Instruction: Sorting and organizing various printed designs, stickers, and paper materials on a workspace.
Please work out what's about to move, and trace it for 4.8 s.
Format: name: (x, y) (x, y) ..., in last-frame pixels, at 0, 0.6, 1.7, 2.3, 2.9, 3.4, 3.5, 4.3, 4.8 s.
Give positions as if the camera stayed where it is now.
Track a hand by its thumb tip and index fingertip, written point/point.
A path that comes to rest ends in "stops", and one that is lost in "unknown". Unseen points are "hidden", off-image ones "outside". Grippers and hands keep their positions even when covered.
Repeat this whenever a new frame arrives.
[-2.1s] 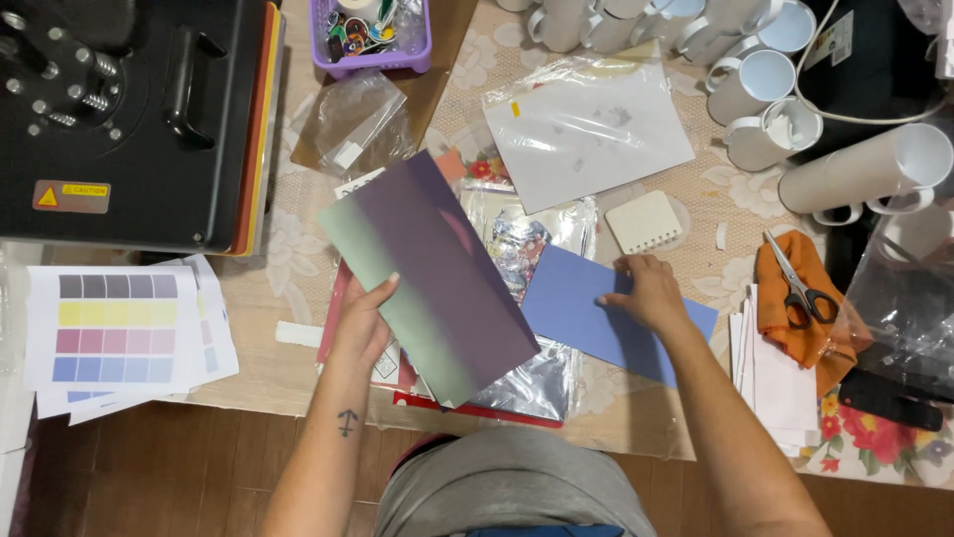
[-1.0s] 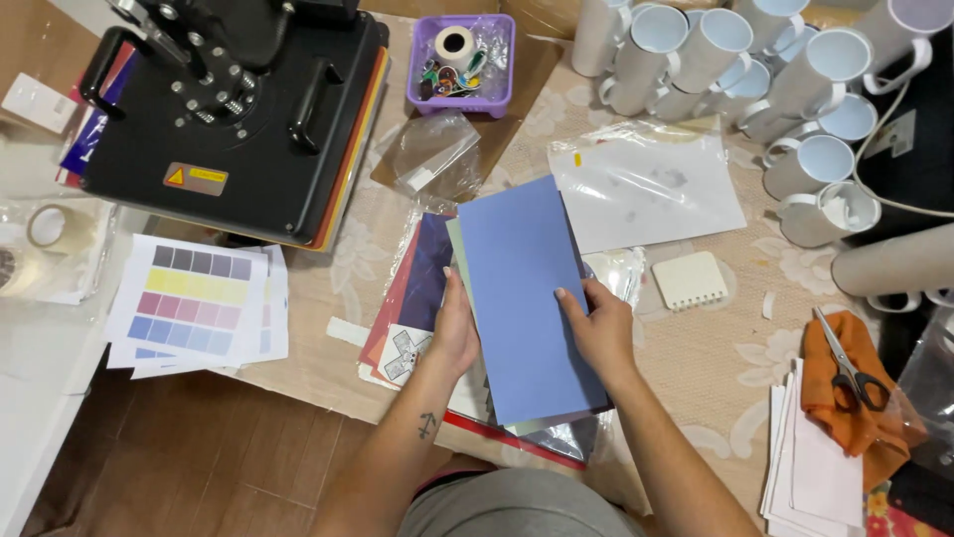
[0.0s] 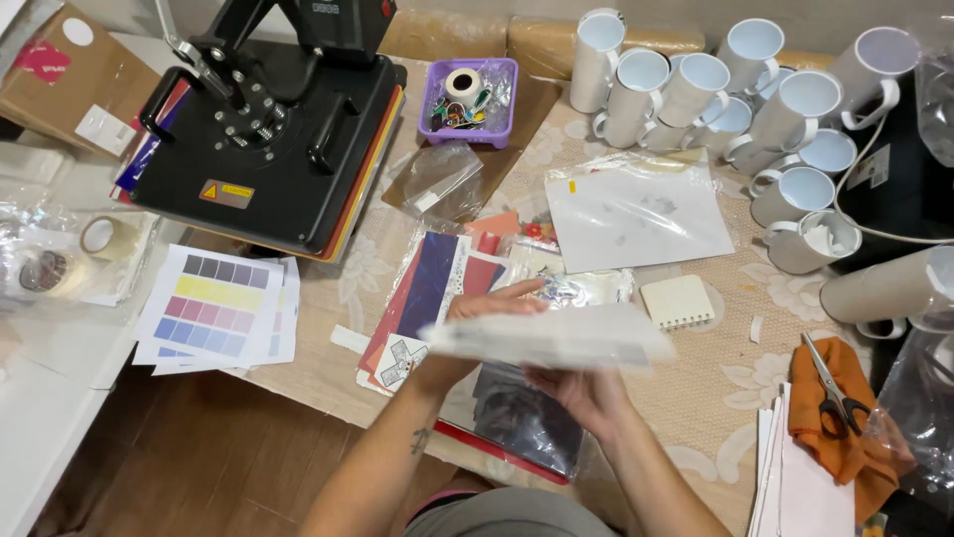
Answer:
blue paper sheet: (467, 270) (472, 249) (606, 213) (604, 190) (527, 143) (454, 155) (437, 171) (427, 267) (465, 291)
purple-green gradient paper stack: (544, 340) (531, 233) (669, 199) (657, 174) (566, 139) (513, 138) (483, 154) (473, 239) hidden
clear sleeve with paper scraps and crossbones sticker: (432, 306) (432, 306) (432, 306) (417, 257) (410, 251) (415, 256) (416, 259) (426, 280) (435, 299)
left hand: (525, 330)/(528, 312) (455, 278)/(455, 270) (485, 256)/(495, 216) (459, 227)/(461, 233) (454, 225)/(454, 231) (450, 209)/(446, 216) (450, 207)/(448, 213) (442, 213)/(444, 216) (433, 213)/(435, 213)
right hand: (573, 335)/(563, 336) (579, 320)/(566, 308) (633, 283)/(628, 292) (635, 250)/(627, 274) (586, 196)/(582, 219) (516, 196)/(526, 197) (486, 208)/(496, 208) (470, 262)/(482, 259) (504, 225)/(511, 212)

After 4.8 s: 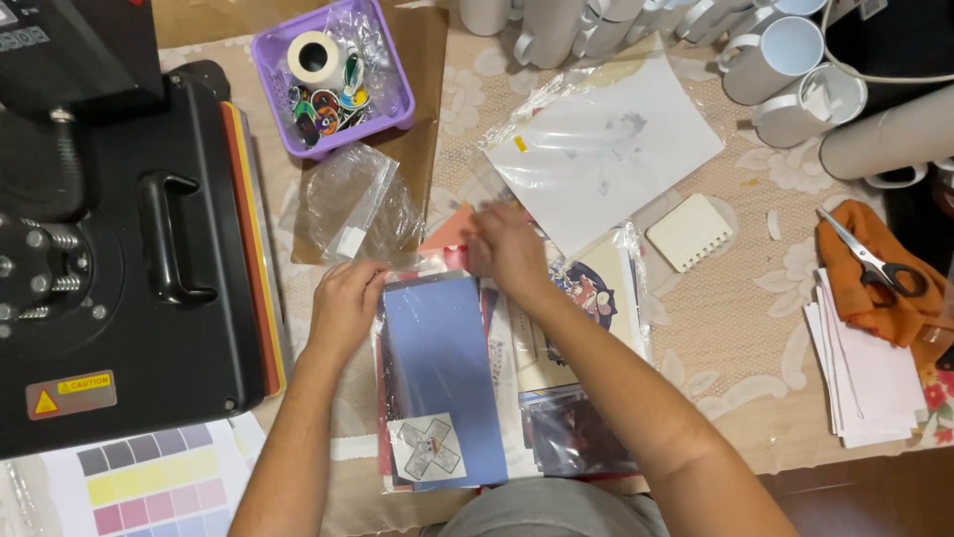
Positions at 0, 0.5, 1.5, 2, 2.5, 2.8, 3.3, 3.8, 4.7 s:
clear sleeve with paper scraps and crossbones sticker: (443, 373) (445, 393) stops
clear plastic sleeve with yellow tag: (604, 146) (613, 153) (559, 353) (679, 420) (708, 442) (698, 465) (670, 323) (614, 325) (537, 164)
color test chart sheet: hidden hidden (536, 313) (611, 375) (640, 402) (646, 431) (684, 307) (679, 284) (787, 342)
left hand: (385, 275)/(387, 272) (425, 284)/(438, 273) (469, 313)/(452, 288) (563, 369)/(545, 341) (607, 404)/(602, 385) (610, 417)/(619, 405) (558, 438)/(449, 371) (562, 379)/(567, 357) (481, 191)/(492, 180)
right hand: (475, 243)/(475, 223) (551, 222)/(557, 226) (728, 299)/(742, 241) (728, 287)/(730, 288) (772, 349)/(766, 312) (784, 376)/(778, 345) (803, 325)/(792, 298) (751, 343)/(727, 317) (835, 408)/(803, 395)

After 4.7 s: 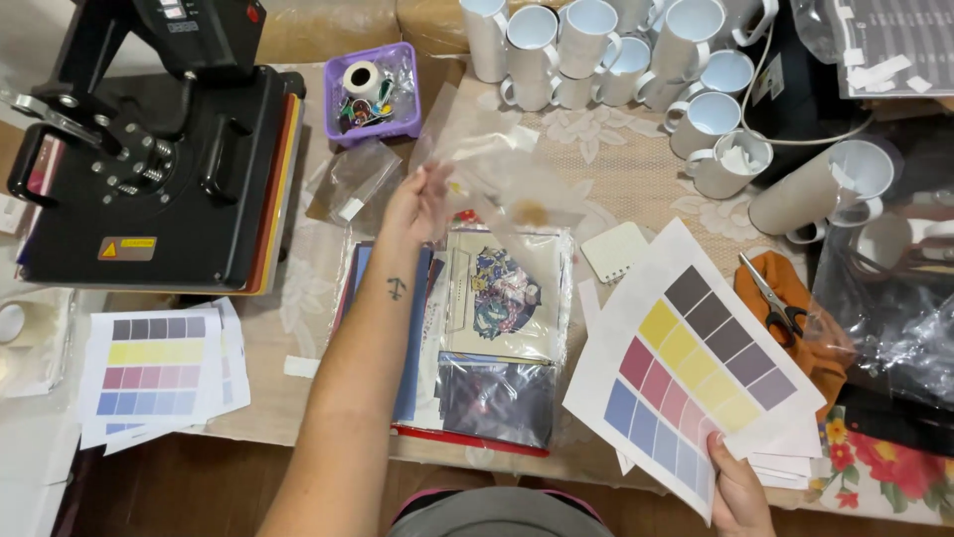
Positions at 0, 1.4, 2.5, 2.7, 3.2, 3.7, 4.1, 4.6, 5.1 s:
clear sleeve with paper scraps and crossbones sticker: (410, 336) (410, 336) (385, 327) (369, 316) (344, 309) (361, 311) (363, 323) stops
clear plastic sleeve with yellow tag: (492, 172) (519, 202) stops
color test chart sheet: (695, 373) (600, 331) (600, 331) (600, 331) (600, 331) (600, 331) (577, 336) (559, 331) (469, 314)
red paper strip: hidden (387, 255) (419, 181) (402, 201) (346, 292) (344, 314) stops
left hand: (422, 164)/(434, 160) (363, 314)/(363, 317) (386, 242)/(384, 238) (369, 244)/(362, 241) (351, 233)/(342, 229) (352, 227)/(347, 216) (503, 356)/(512, 363) (511, 329)/(488, 312) (400, 297)/(404, 300)
right hand: (714, 432)/(694, 419) (634, 376)/(694, 376) (446, 165)/(447, 165) (421, 178)/(425, 183) (370, 248)/(373, 245) (392, 230)/(393, 226) (617, 300)/(641, 281) (602, 321)/(602, 317) (538, 321)/(538, 312)

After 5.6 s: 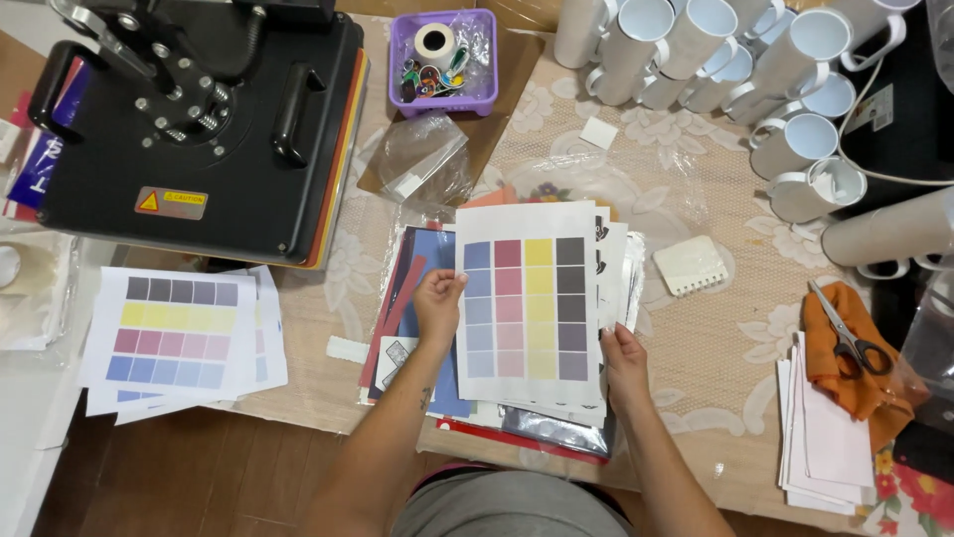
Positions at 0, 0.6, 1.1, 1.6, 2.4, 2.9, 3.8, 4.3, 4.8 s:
clear sleeve with paper scraps and crossbones sticker: (410, 313) (410, 313) (410, 313) (410, 313) (410, 313) (410, 313) (444, 308) (437, 307) (434, 305)
color test chart sheet: (526, 307) (417, 372) (186, 370) (132, 351) stops
jersey sticker sheets: (608, 291) (562, 313) (595, 318) (662, 343) (751, 283) (602, 246) (561, 114) (515, 162) (487, 179)
left hand: (464, 276)/(458, 273) (338, 355)/(334, 348) (150, 423)/(142, 422) (537, 378)/(536, 346) (647, 403)/(626, 357) (535, 321)/(528, 309) (470, 225)/(470, 221) (440, 227)/(436, 228) (409, 218)/(406, 217)
right hand: (607, 327)/(603, 317) (601, 337)/(605, 328) (640, 351)/(637, 336) (710, 371)/(728, 370) (791, 341)/(786, 340) (646, 298)/(649, 294) (577, 174)/(581, 181) (549, 177)/(554, 179) (531, 176)/(536, 180)

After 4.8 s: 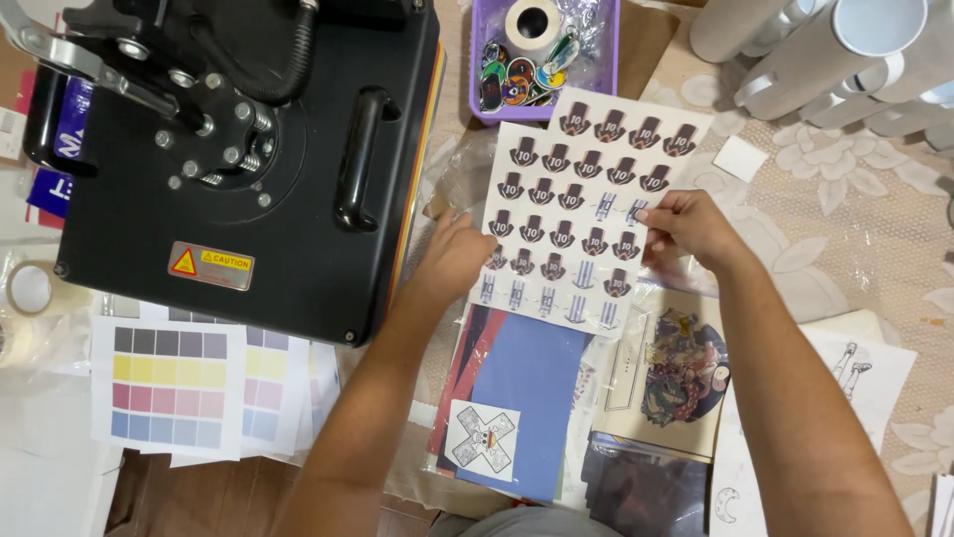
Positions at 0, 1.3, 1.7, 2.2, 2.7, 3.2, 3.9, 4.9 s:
jersey sticker sheets: (581, 213) (555, 245) (550, 265) (535, 328) (522, 375) (539, 393) stops
pencil sketch sheet: (842, 410) (842, 410) (842, 410) (842, 410) (842, 410) (842, 410) (797, 398) (795, 368)
left hand: (484, 265)/(479, 263) (491, 202)/(482, 185) (557, 265)/(546, 241) (549, 272)/(546, 273) (548, 265)/(553, 262) (689, 418)/(682, 391) (716, 404)/(695, 394) (626, 407)/(618, 392)
right hand: (641, 216)/(645, 219) (634, 212)/(641, 214) (612, 215)/(611, 209) (590, 274)/(595, 265) (579, 279)/(575, 278) (799, 446)/(813, 433) (878, 483)/(885, 465) (902, 424)/(889, 428)

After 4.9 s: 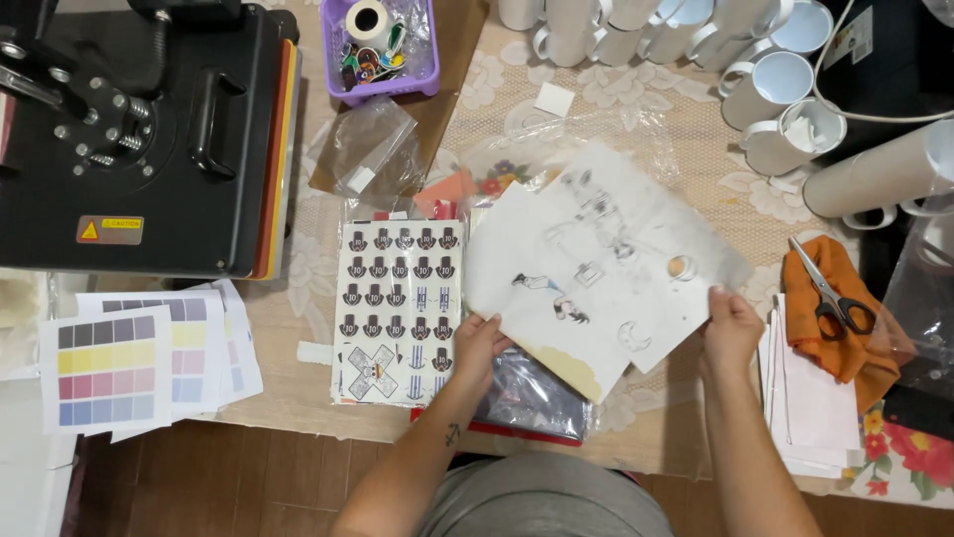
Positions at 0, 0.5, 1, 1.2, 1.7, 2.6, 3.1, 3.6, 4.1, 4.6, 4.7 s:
clear plastic sleeve with yellow tag: (574, 157) (574, 157) (574, 157) (574, 157) (574, 157) (584, 180) (526, 246) (533, 262) (535, 276) (532, 290) (539, 297)
pencil sketch sheet: (626, 257) (699, 226) (578, 318) (569, 317) (580, 329) (597, 355) (704, 345) (732, 309) (712, 263) (707, 297) (699, 313)
stained sheet with colored character drawing: (537, 298) (543, 302) (539, 377) (557, 398) (607, 429) (626, 450) hidden hidden hidden (702, 414) (714, 437)
left hand: (497, 316)/(495, 309) (470, 325)/(470, 312) (501, 335)/(498, 328) (502, 338)/(500, 329) (464, 227)/(461, 224) (498, 168)/(496, 145) (459, 176)/(482, 142) (615, 287)/(615, 242) (618, 311)/(609, 296) (560, 332)/(571, 328) (588, 339)/(590, 341)
right hand: (721, 288)/(714, 294) (747, 307)/(745, 297) (670, 349)/(662, 346) (661, 345)/(655, 342) (643, 362)/(653, 354) (665, 376)/(664, 382) (710, 374)/(691, 365) (714, 366)/(699, 351) (723, 340)/(712, 333) (748, 369)/(726, 363) (750, 380)/(729, 382)

